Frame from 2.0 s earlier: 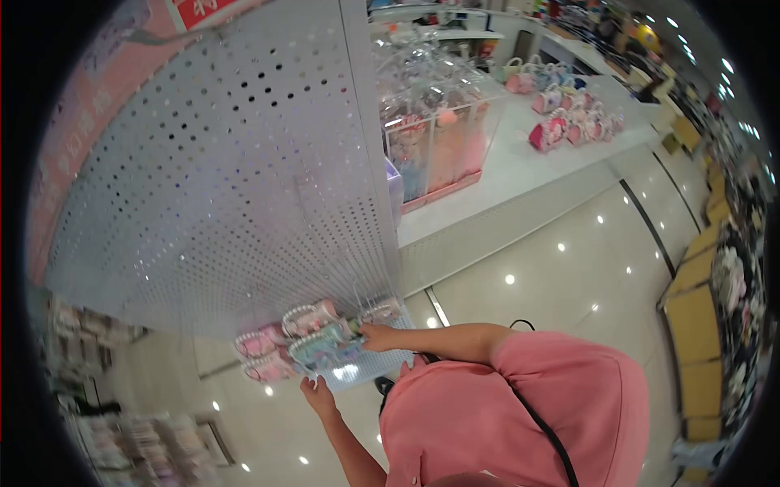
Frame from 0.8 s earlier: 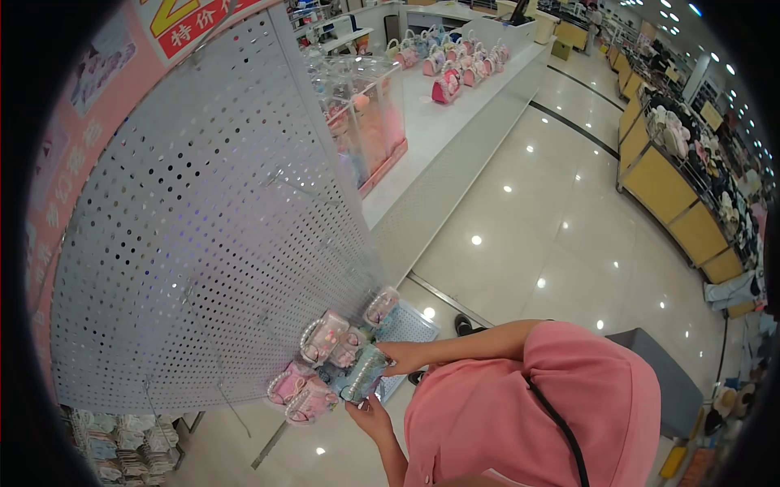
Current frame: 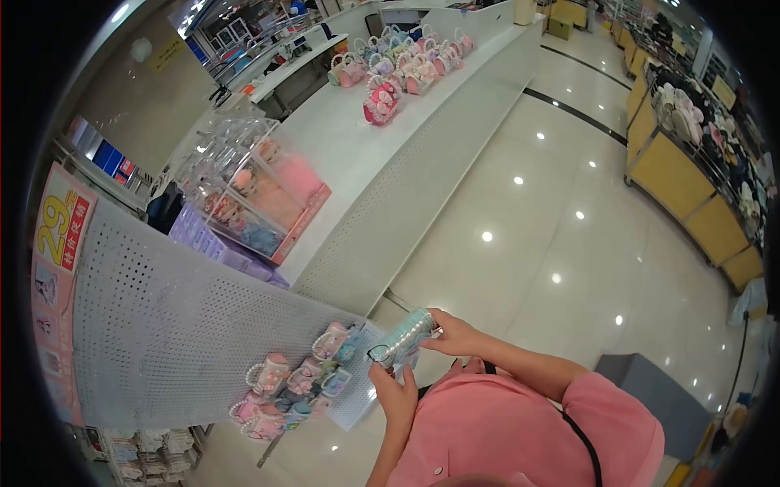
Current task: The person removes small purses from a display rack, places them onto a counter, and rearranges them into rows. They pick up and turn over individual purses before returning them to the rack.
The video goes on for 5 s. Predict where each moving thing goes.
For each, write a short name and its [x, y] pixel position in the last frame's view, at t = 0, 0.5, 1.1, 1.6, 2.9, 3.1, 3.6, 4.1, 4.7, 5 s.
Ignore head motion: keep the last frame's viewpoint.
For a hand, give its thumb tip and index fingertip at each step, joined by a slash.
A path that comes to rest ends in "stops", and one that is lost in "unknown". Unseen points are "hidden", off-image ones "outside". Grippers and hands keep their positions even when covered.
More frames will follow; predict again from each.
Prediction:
teal purse with pearl handle: [405, 340] [471, 265] [450, 137] [395, 86] [352, 98] stops
left hand: [408, 369]/[382, 357] [465, 286]/[445, 269] [441, 144]/[426, 134] [393, 90]/[378, 88] [351, 96]/[342, 99] [350, 97]/[341, 100] [349, 101]/[341, 102] [350, 118]/[335, 123] [375, 162]/[358, 166] [419, 202]/[403, 208]
right hand: [421, 345]/[420, 315] [498, 267]/[497, 239] [467, 130]/[468, 116] [410, 72]/[409, 60] [362, 85]/[361, 84] [361, 88]/[358, 84] [359, 85]/[356, 82] [377, 57]/[372, 54] [400, 121]/[387, 126] [439, 127]/[425, 133]

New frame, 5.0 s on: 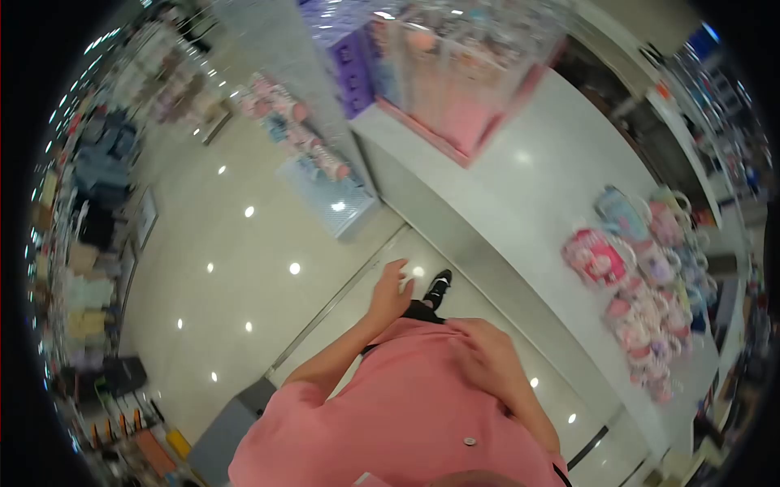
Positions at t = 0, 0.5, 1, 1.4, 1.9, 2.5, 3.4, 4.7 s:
pale pink purse with small flowers: [290, 107] [290, 107] [290, 107] [290, 107] [288, 108] [260, 119] [193, 189] [417, 351]
left hand: [413, 284]/[408, 262] [380, 348]/[380, 329] [243, 310]/[241, 300] [223, 293]/[224, 288] [196, 233]/[197, 233] [193, 195]/[196, 193] [191, 162]/[203, 175] [395, 329]/[442, 317]
right hand: [455, 349]/[452, 324] [364, 401]/[364, 382] [209, 283]/[213, 270] [232, 135]/[240, 124] [278, 97]/[287, 85] [249, 105]/[257, 102] [165, 173]/[170, 171] [402, 432]/[429, 445]

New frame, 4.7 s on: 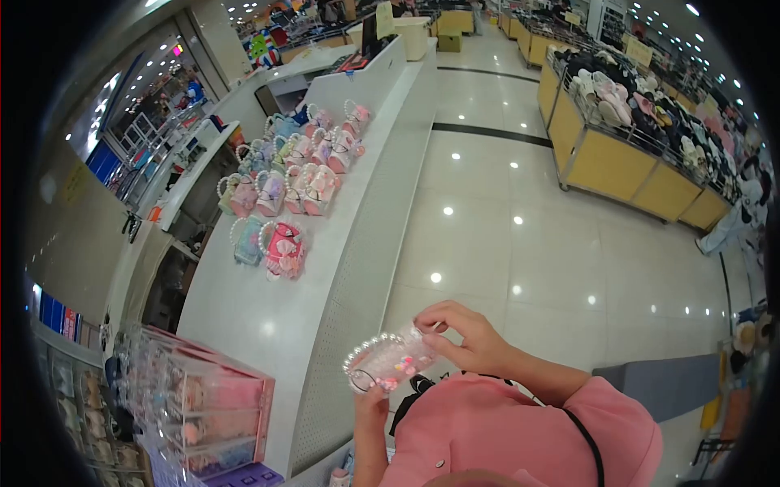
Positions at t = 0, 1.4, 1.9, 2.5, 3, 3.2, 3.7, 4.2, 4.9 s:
pale pink purse with small flowers: [392, 362] [211, 222] [240, 240] stops
left hand: [380, 387]/[365, 356] [199, 225]/[199, 236] [227, 242]/[224, 257] [225, 246]/[220, 258] [232, 281]/[230, 292] [237, 284]/[233, 295] [297, 266]/[283, 275] [371, 342]/[354, 357] [521, 476]/outside
right hand: [430, 344]/[423, 319] [209, 197]/[212, 199] [234, 220]/[239, 225] [236, 217]/[241, 212] [251, 190]/[251, 188] [267, 203]/[265, 205] [370, 232]/[366, 239] [440, 278]/[435, 286] [571, 447]/[562, 449]

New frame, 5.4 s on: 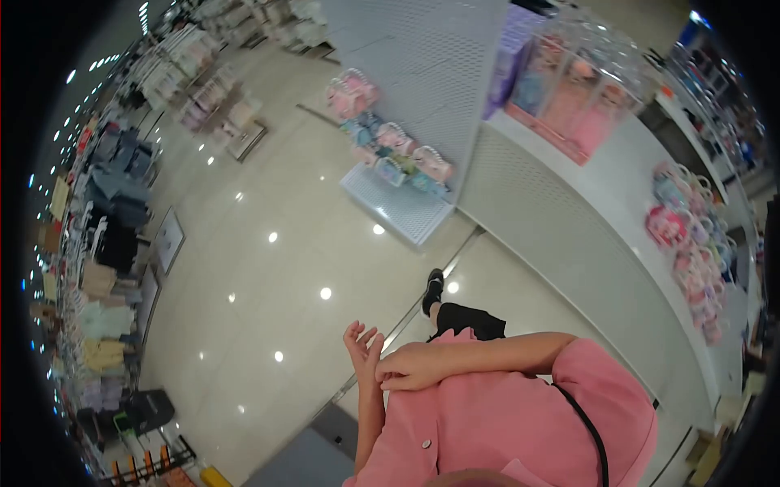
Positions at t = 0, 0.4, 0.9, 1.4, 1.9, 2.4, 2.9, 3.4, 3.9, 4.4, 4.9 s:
pink checkered purse with pearl handle: [346, 100] [346, 100] [346, 100] [344, 100] [341, 102] [326, 136] [466, 231] [551, 274] [669, 255] [722, 238] [714, 165]
left hand: [378, 336]/[354, 322] [336, 239]/[311, 238] [328, 150]/[318, 148] [325, 78]/[330, 70] [323, 80]/[327, 78] [310, 107]/[315, 102] [462, 193]/[473, 191] [580, 243]/[587, 245] [687, 231]/[688, 233] [723, 221]/[728, 207] [711, 154]/[709, 148]
right hand: [388, 387]/[385, 381] [344, 277]/[344, 276] [333, 166]/[333, 168] [304, 113]/[310, 115] [306, 116]/[312, 118] [331, 152]/[341, 153] [468, 255]/[488, 255] [570, 292]/[571, 293] [688, 269]/[694, 271] [738, 252]/[739, 252] [731, 172]/[730, 171]

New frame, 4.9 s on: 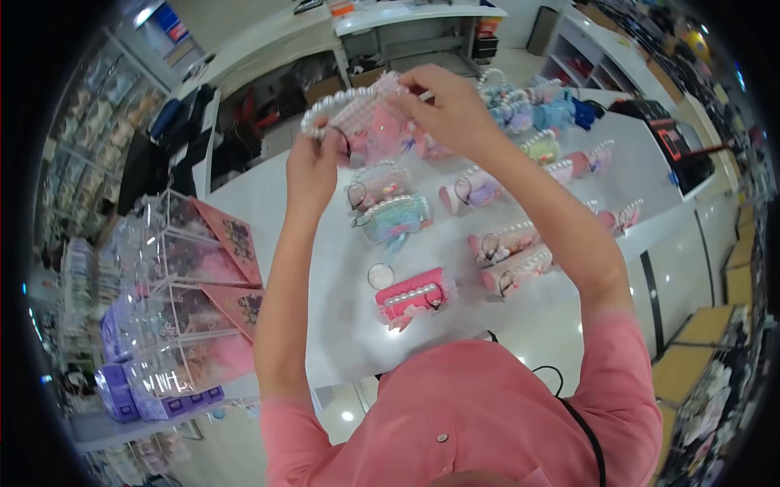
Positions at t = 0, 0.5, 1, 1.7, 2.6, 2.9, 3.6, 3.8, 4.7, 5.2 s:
pink checkered purse with pearl handle: [369, 123] [360, 147] [361, 149] stops
left hand: [334, 135]/[329, 122] [334, 142]/[330, 136] [340, 154]/[328, 153] [330, 161]/[317, 160] [411, 452]/[398, 450] [410, 484]/[396, 481] outside outside outside [174, 422]/[170, 418]
right hand: [397, 97]/[401, 87] [375, 132]/[378, 129] [376, 143]/[382, 139] [392, 150]/[399, 133] [448, 475]/[436, 471] outside outside outside [234, 486]/[237, 483] [192, 418]/[194, 408]

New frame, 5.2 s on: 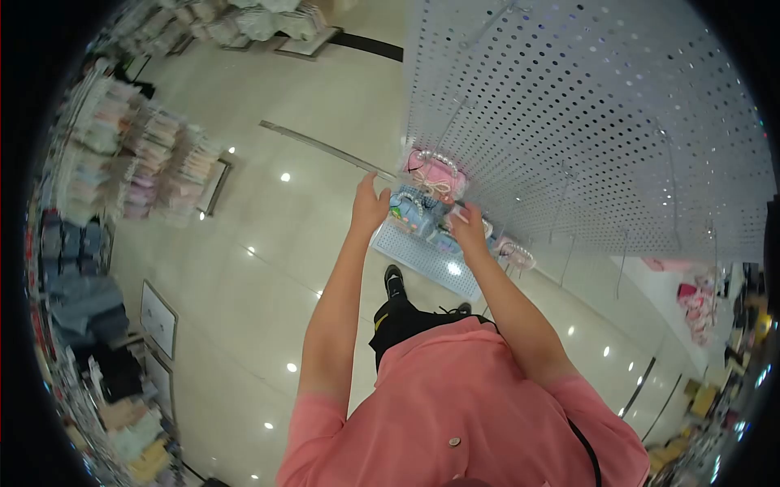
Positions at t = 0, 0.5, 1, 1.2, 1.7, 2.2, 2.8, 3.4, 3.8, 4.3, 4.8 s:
pink purse with pearl bow: [435, 175] [433, 185] [419, 305] [471, 371] [563, 432] [619, 407] [677, 378] [707, 350] [733, 297] [734, 223] [705, 211]
left hand: [387, 188]/[376, 174] [407, 175]/[406, 169] [389, 296]/[376, 295] [446, 365]/[429, 362] [555, 438]/[552, 428] [614, 412]/[615, 398] [675, 376]/[678, 365] [704, 355]/[703, 347] [733, 297]/[729, 290] [740, 221]/[731, 212] [709, 206]/[698, 201]
right hand: [451, 214]/[462, 205] [449, 200]/[457, 195] [449, 323]/[456, 318] [498, 383]/[499, 378] [570, 442]/[573, 435] [623, 420]/[623, 415] [679, 393]/[678, 391] [712, 356]/[711, 356] [737, 307]/[735, 308] [739, 231]/[735, 232] [714, 216]/[706, 218]

